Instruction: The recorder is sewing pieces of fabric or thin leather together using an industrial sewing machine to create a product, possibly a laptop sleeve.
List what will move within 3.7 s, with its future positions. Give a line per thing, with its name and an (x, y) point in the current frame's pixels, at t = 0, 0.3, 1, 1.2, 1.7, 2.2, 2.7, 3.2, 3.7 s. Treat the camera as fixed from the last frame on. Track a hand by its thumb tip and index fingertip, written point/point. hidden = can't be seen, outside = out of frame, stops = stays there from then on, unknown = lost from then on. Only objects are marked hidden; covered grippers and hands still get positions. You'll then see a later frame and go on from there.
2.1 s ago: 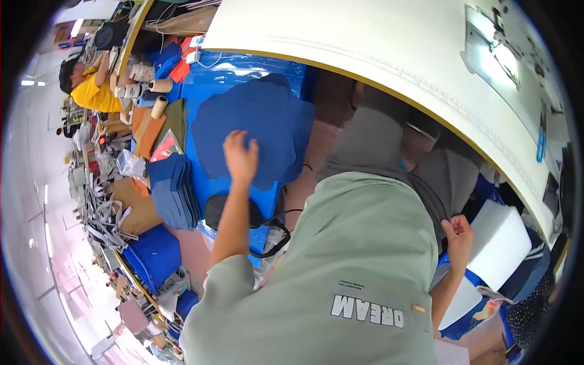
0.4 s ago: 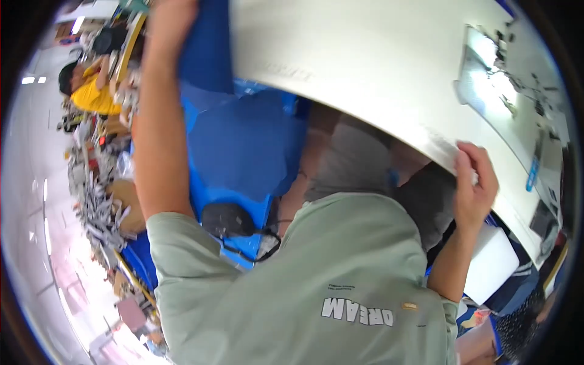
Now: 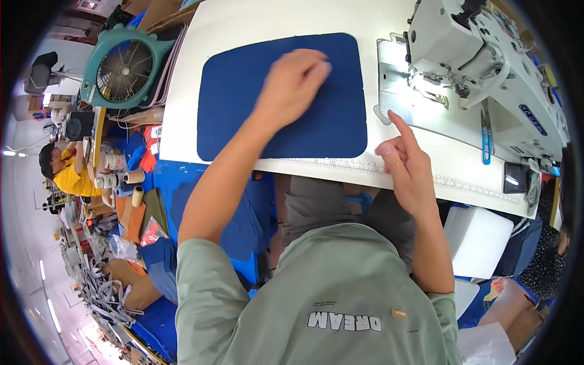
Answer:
navy blue fabric panel: (283, 99) (281, 99) (280, 85) (280, 94) (325, 109) stops
gray fabric panel: (464, 297) (464, 297) (464, 297) (450, 303) (449, 305) (469, 319) (457, 279) (319, 147) (312, 116)
left hand: (327, 69)/(323, 67) (211, 101)/(193, 101) (218, 81)/(217, 66) (219, 93)/(216, 78) (195, 65)/(188, 52) (442, 244)/(458, 232) (425, 276)/(459, 263) (222, 85)/(225, 83) (233, 74)/(231, 75)
right hand: (379, 148)/(387, 118) (349, 145)/(359, 127) (432, 295)/(432, 299) (419, 295)/(423, 297) (431, 296)/(428, 300) (474, 315)/(464, 316) (431, 282)/(496, 263) (377, 126)/(373, 122) (362, 136)/(360, 121)

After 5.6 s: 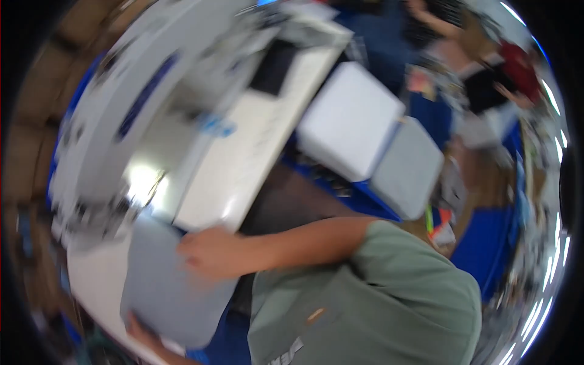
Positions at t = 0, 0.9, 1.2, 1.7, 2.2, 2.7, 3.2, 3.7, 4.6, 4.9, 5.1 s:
navy blue fabric panel: hidden (183, 229) (183, 228) (187, 228) (186, 228) hidden hidden hidden (234, 270) stops
gray fabric panel: (173, 283) (174, 281) (170, 278) (173, 281) (171, 282) (172, 281) (174, 280) (177, 281) (168, 276) stops
left hand: (130, 313)/(129, 308) (137, 307)/(136, 308) (140, 277)/(130, 267) (158, 238)/(155, 229) (158, 234)/(155, 225) (158, 234)/(156, 225) (159, 224)/(154, 223) (158, 221)/(144, 224) (143, 208)/(135, 207) (140, 205)/(129, 199) (139, 206)/(128, 199)
right hand: (193, 263)/(189, 255) (204, 251)/(193, 245) (203, 253)/(194, 243) (207, 256)/(192, 246) (205, 253)/(189, 241) (206, 250)/(189, 238) (204, 249)/(190, 236) (201, 250)/(191, 234) (177, 241)/(174, 223) (172, 235)/(169, 217) (172, 235)/(169, 218)

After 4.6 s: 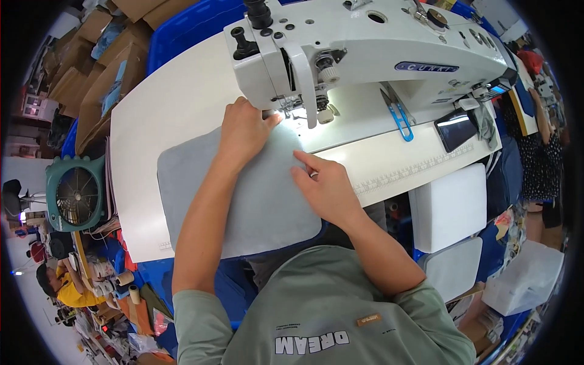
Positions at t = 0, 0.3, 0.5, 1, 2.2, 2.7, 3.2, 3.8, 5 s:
navy blue fabric panel: (315, 237) (313, 234) (312, 233) (312, 232) (320, 209) hidden hidden hidden hidden
gray fabric panel: (245, 190) (245, 186) (243, 185) (243, 185) (255, 181) (246, 184) (247, 183) (232, 174) (206, 124)
left hand: (278, 117)/(269, 109) (277, 113)/(272, 99) (275, 113)/(271, 98) (273, 112)/(269, 99) (280, 233)/(294, 214) (285, 233)/(300, 218) (292, 235)/(307, 216) (289, 218)/(302, 201) (259, 145)/(283, 127)
right hand: (295, 173)/(299, 156) (295, 164)/(298, 147) (293, 163)/(296, 147) (294, 162)/(296, 145) (310, 228)/(310, 240) (306, 227)/(307, 240) (317, 231)/(314, 233) (314, 215)/(315, 209) (308, 138)/(293, 123)

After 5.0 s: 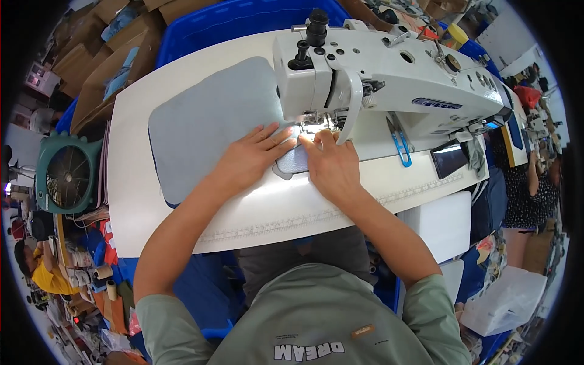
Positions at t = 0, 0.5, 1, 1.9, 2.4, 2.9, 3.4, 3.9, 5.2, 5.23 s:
gray fabric panel: (217, 126) (214, 146) (222, 179) (256, 209) (260, 215) (263, 213) (264, 215) (260, 210) (228, 111) (227, 109)
left hand: (266, 155)/(292, 140) (270, 159)/(291, 138) (292, 157)/(292, 136) (268, 198)/(275, 179) (297, 309)/(305, 300) (288, 273)/(313, 268) (299, 273)/(311, 274) (313, 280)/(314, 277) (272, 162)/(295, 152) (271, 158)/(294, 148)
right hand: (314, 153)/(303, 138) (294, 214)/(298, 213) (249, 251)/(253, 264) (317, 260)/(312, 257) (323, 261)/(318, 257) (316, 265)/(318, 266) (317, 270)/(322, 270) (318, 279)/(317, 271) (309, 166)/(312, 164) (308, 162)/(311, 161)

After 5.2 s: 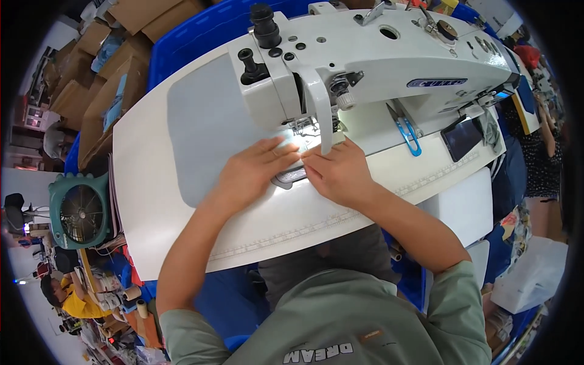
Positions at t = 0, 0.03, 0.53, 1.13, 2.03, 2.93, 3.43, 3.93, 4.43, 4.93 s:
navy blue fabric panel: hidden hidden hidden hidden hidden (306, 186) (297, 191) (288, 195) (283, 193) (236, 178)
gray fabric panel: (217, 128) (216, 125) (225, 111) (221, 116) (213, 149) (225, 191) (244, 202) (255, 201) (256, 195) (193, 149)
white foam sheet: (464, 203) (464, 203) (464, 203) (464, 203) (464, 203) (464, 203) (464, 203) (455, 206) (472, 207) (337, 244)
left hand: (272, 171)/(294, 156) (271, 167)/(292, 153) (257, 164)/(281, 146) (264, 165)/(288, 148) (277, 165)/(290, 138) (293, 169)/(296, 154) (281, 167)/(284, 145) (266, 252)/(273, 225) (254, 246)/(256, 221) (170, 178)/(170, 168)
right hand: (310, 169)/(313, 167) (309, 166)/(312, 164) (312, 163)/(310, 156) (309, 157)/(305, 148) (316, 153)/(301, 140) (309, 236)/(298, 223) (317, 232)/(311, 219) (467, 243)/(467, 221) (479, 248)/(487, 235) (320, 311)/(315, 298)

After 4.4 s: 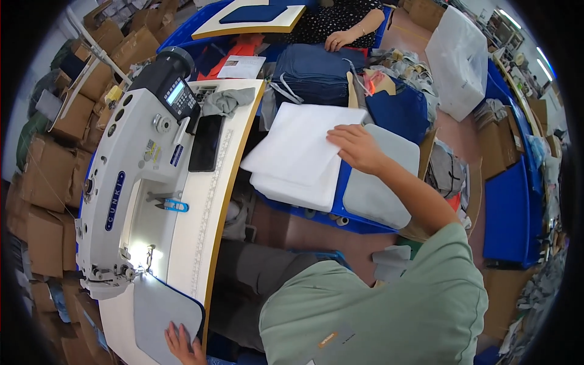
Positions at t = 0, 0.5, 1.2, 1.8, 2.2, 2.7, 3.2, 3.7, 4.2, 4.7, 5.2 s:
navy blue fabric panel: (187, 297) (166, 313) (166, 313) (186, 312) (197, 311) (210, 310) (214, 292) (222, 272) (243, 282) (225, 285) (208, 287)
gray fabric panel: (166, 315) (133, 319) (153, 318) (154, 312) (165, 320) (169, 319) (176, 318) (190, 316) (186, 311) (187, 324) (172, 327)
white foam sheet: (301, 143) (229, 299) (194, 312) (194, 299) (191, 296) (196, 289) hidden hidden hidden hidden hidden
left hand: (195, 338)/(184, 326) (137, 341)/(137, 337) (172, 343)/(169, 328) (177, 341)/(175, 327) (156, 363)/(151, 361) outside outside outside outside/(209, 363) outside outside
right hand: (339, 156)/(327, 142) (261, 341)/(246, 337) (212, 354)/(200, 350) (202, 349)/(193, 344) (211, 347)/(205, 342) (207, 355)/(207, 352) (214, 351)/(211, 348) (226, 354)/(222, 352) (211, 351)/(203, 350) (218, 355)/(213, 354) (205, 328)/(208, 319)

